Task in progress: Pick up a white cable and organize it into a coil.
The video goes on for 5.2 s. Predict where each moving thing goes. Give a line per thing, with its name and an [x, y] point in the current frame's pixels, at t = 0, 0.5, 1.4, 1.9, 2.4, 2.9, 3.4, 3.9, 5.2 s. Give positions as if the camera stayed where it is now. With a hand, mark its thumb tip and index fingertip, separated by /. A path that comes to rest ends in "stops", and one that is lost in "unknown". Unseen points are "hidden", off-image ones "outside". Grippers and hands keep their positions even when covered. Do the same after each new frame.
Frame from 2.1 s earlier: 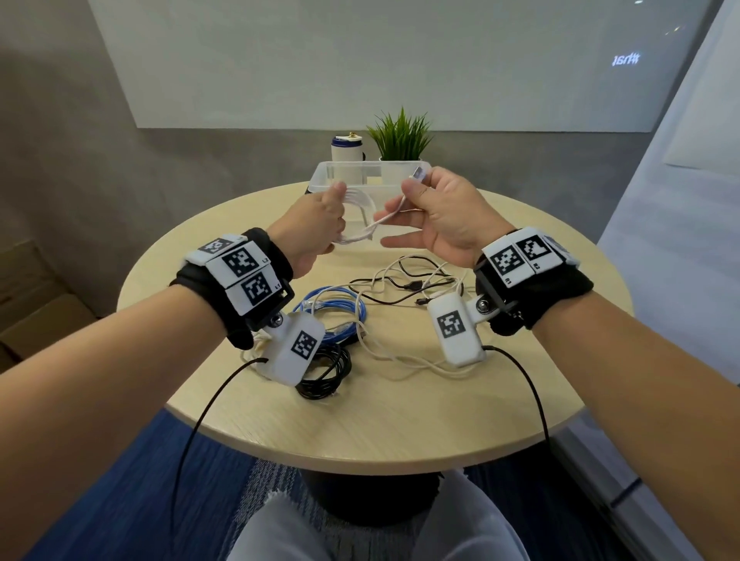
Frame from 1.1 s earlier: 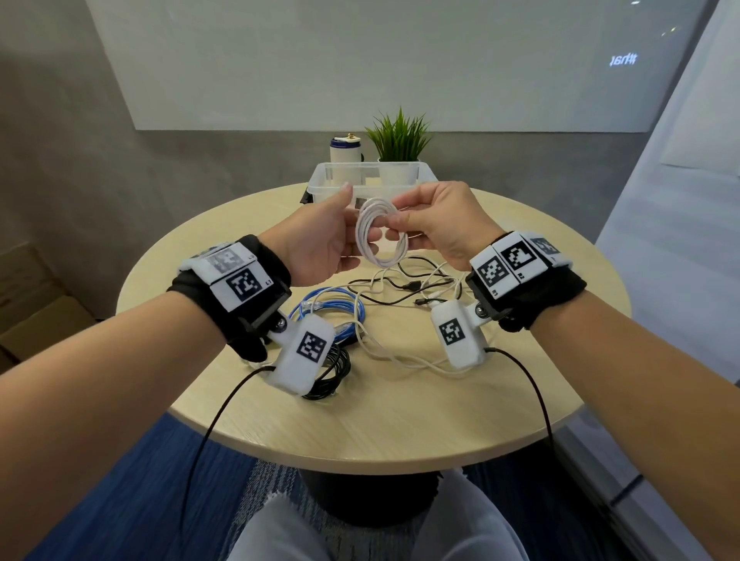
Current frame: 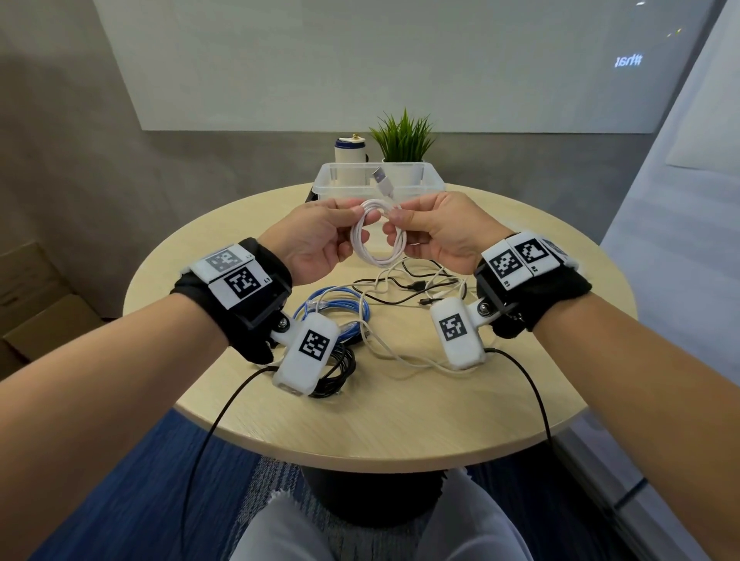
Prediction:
white USB cable: [378, 231] [380, 256] [393, 250] [385, 259] [382, 255] [372, 276] [377, 262] [376, 272] [367, 273]
left hand: [362, 210]/[376, 204] [374, 229]/[374, 237] [362, 252]/[370, 251] [386, 238]/[366, 229] [372, 227]/[383, 233] [363, 253]/[370, 251] [355, 213]/[364, 212] [366, 254]/[364, 249] [361, 247]/[360, 246]
right hand: [389, 217]/[383, 218] [385, 242]/[382, 239] [403, 240]/[406, 239] [390, 244]/[387, 241] [388, 240]/[385, 237] [376, 261]/[371, 259] [380, 254]/[378, 255] [384, 247]/[381, 247] [374, 267]/[378, 242]

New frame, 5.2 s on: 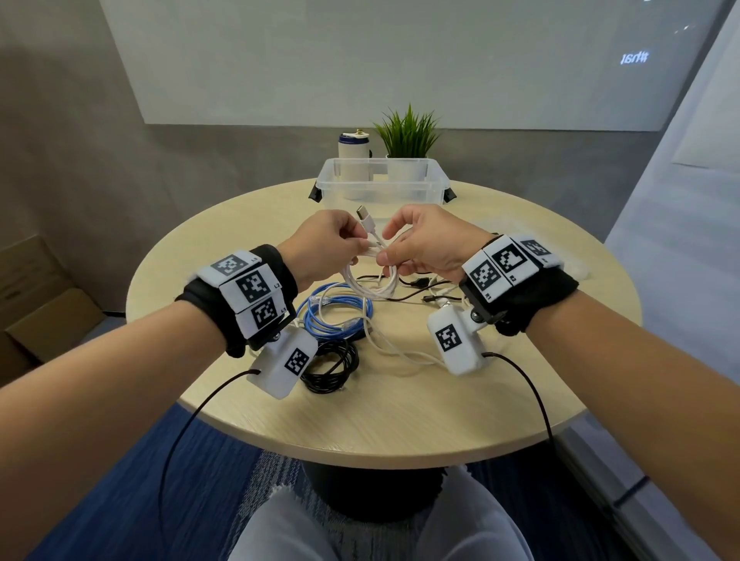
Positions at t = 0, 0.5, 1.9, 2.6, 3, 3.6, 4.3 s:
white USB cable: [371, 270] [374, 276] [383, 254] [385, 258] [385, 264] [372, 281] [330, 286]
off-white USB cable: [388, 348] [388, 348] [388, 348] [388, 348] [388, 348] [388, 348] [378, 338]
left hand: [365, 243]/[364, 241] [375, 261]/[373, 271] [376, 229]/[383, 240] [381, 247]/[368, 252] [369, 232]/[368, 237] [373, 257]/[372, 259] [320, 279]/[320, 273]
right hand: [378, 263]/[382, 238] [378, 253]/[383, 243] [390, 231]/[378, 240] [389, 245]/[382, 240] [380, 250]/[375, 254] [380, 271]/[376, 264] [368, 341]/[382, 334]

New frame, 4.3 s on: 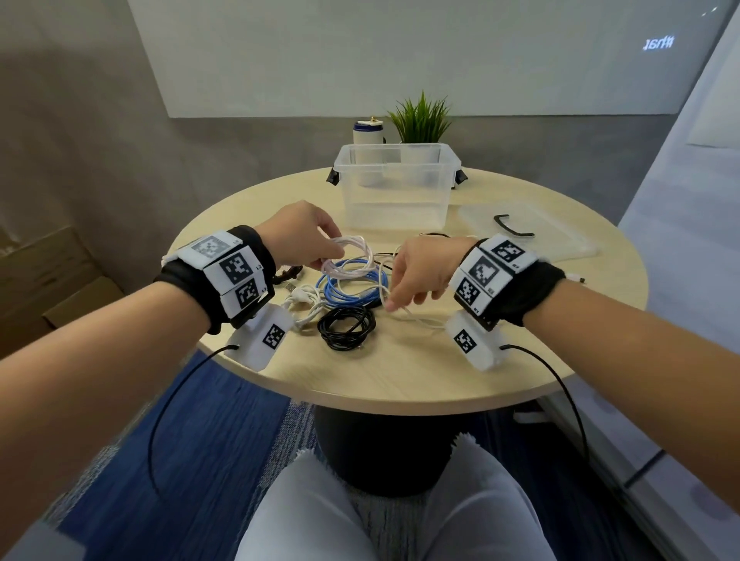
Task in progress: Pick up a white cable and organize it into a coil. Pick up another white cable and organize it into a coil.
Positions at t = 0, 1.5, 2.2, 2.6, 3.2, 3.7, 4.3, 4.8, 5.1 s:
white USB cable: [349, 257] [407, 313] stops
off-white USB cable: [393, 303] [417, 201] [405, 163] [428, 161] [410, 168] [418, 153] [407, 166] [419, 201] [435, 239]
left hand: [340, 249]/[340, 244] [408, 184]/[407, 188] [347, 153]/[351, 164] [400, 188]/[399, 161] [362, 116]/[378, 142] [389, 173]/[378, 165] [379, 148]/[385, 160] [397, 248]/[397, 251] [411, 257]/[404, 266]
right hand: [384, 306]/[397, 300] [420, 212]/[412, 209] [467, 195]/[462, 207] [463, 173]/[456, 184] [443, 226]/[443, 236] [454, 174]/[443, 186] [432, 183]/[423, 200] [466, 146]/[446, 150] [461, 162]/[443, 178]

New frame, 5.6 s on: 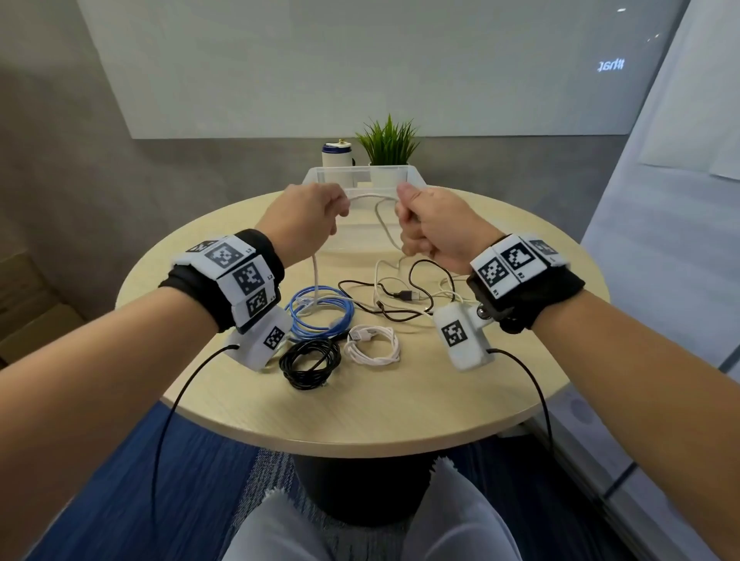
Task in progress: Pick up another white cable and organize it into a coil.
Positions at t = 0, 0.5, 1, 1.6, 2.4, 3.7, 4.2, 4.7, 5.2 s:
off-white USB cable: [370, 199] [404, 247] [371, 201] [412, 235] [401, 218] [399, 231] [402, 231] [399, 235] [422, 221]
thin black cable: [399, 293] [399, 293] [399, 293] [399, 293] [399, 293] [399, 293] [395, 293] [395, 301] [400, 307]
left hand: [338, 197]/[345, 214] [358, 294]/[369, 299] [336, 185]/[344, 199] [376, 301]/[374, 314] [358, 231]/[363, 240] [362, 224]/[363, 226] [385, 229]/[383, 247] [392, 253]/[393, 259] [391, 287]/[402, 285]
right hand: [397, 183]/[401, 216] [412, 174]/[401, 188] [394, 199]/[398, 236] [437, 160]/[425, 175] [412, 179]/[426, 213] [395, 205]/[403, 232] [414, 206]/[412, 231] [397, 218]/[401, 243] [437, 210]/[436, 235]

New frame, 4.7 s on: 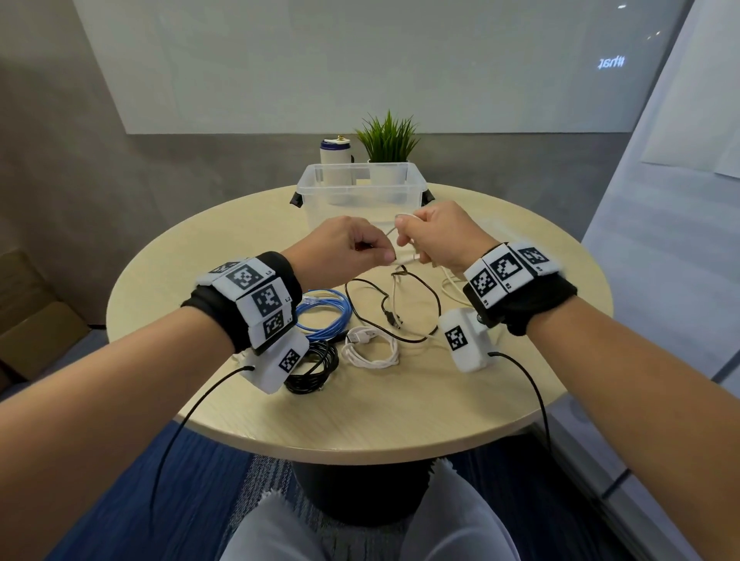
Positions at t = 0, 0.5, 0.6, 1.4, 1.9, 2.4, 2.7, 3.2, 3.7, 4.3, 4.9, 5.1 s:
off-white USB cable: [399, 235] [422, 220] [422, 208] [397, 243] [381, 234] [378, 228] [378, 231] [391, 224] [381, 234] [385, 246] stops
left hand: [392, 253]/[392, 259] [390, 289]/[401, 287] [373, 281]/[380, 285] [394, 230]/[387, 197] [361, 220]/[371, 219] [380, 225]/[373, 204] [371, 251]/[364, 238] [375, 219]/[359, 215] [380, 221]/[368, 202] [379, 257]/[380, 256] [358, 243]/[354, 233] [357, 244]/[355, 255]
right hand: [397, 217]/[401, 243] [438, 209]/[437, 235] [435, 202]/[431, 228] [382, 199]/[388, 225] [387, 225]/[378, 226] [382, 220]/[374, 227] [383, 217]/[382, 229] [392, 209]/[390, 219] [381, 223]/[378, 233] [384, 230]/[376, 230] [385, 229]/[382, 227] [388, 230]/[388, 231]

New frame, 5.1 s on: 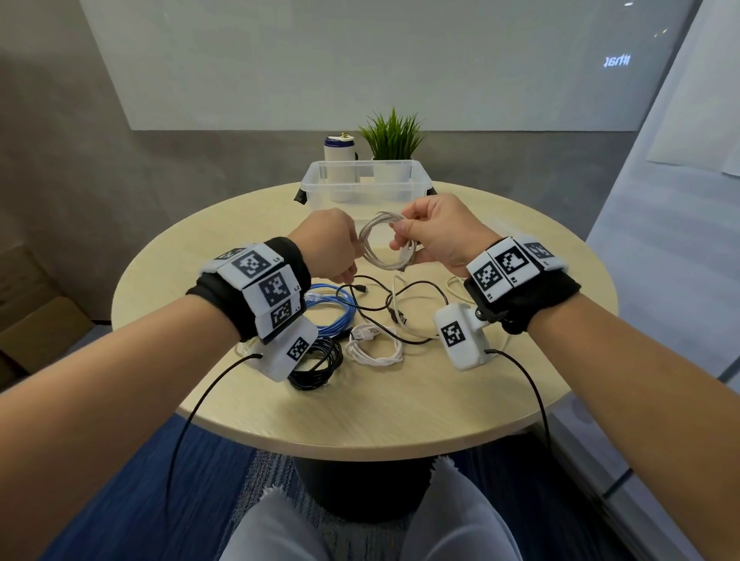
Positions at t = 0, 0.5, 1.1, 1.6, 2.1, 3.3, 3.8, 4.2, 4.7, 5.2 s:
off-white USB cable: [387, 241] [401, 241] [389, 239] [387, 223] [390, 214] [388, 204] [384, 210] [376, 212] [364, 230] [381, 225]
left hand: [362, 241]/[360, 253] [386, 240]/[386, 249] [345, 242]/[341, 244] [345, 222]/[343, 226] [369, 220]/[373, 222] [372, 198]/[373, 200] [366, 202]/[371, 206] [361, 204]/[365, 207] [343, 208]/[347, 214] [364, 215]/[363, 223]
right hand: [394, 227]/[393, 228] [400, 221]/[397, 228] [389, 222]/[380, 219] [392, 203]/[383, 208] [396, 198]/[390, 197] [407, 187]/[394, 179] [413, 216]/[388, 184] [399, 219]/[383, 207] [401, 231]/[404, 228] [392, 216]/[407, 213]

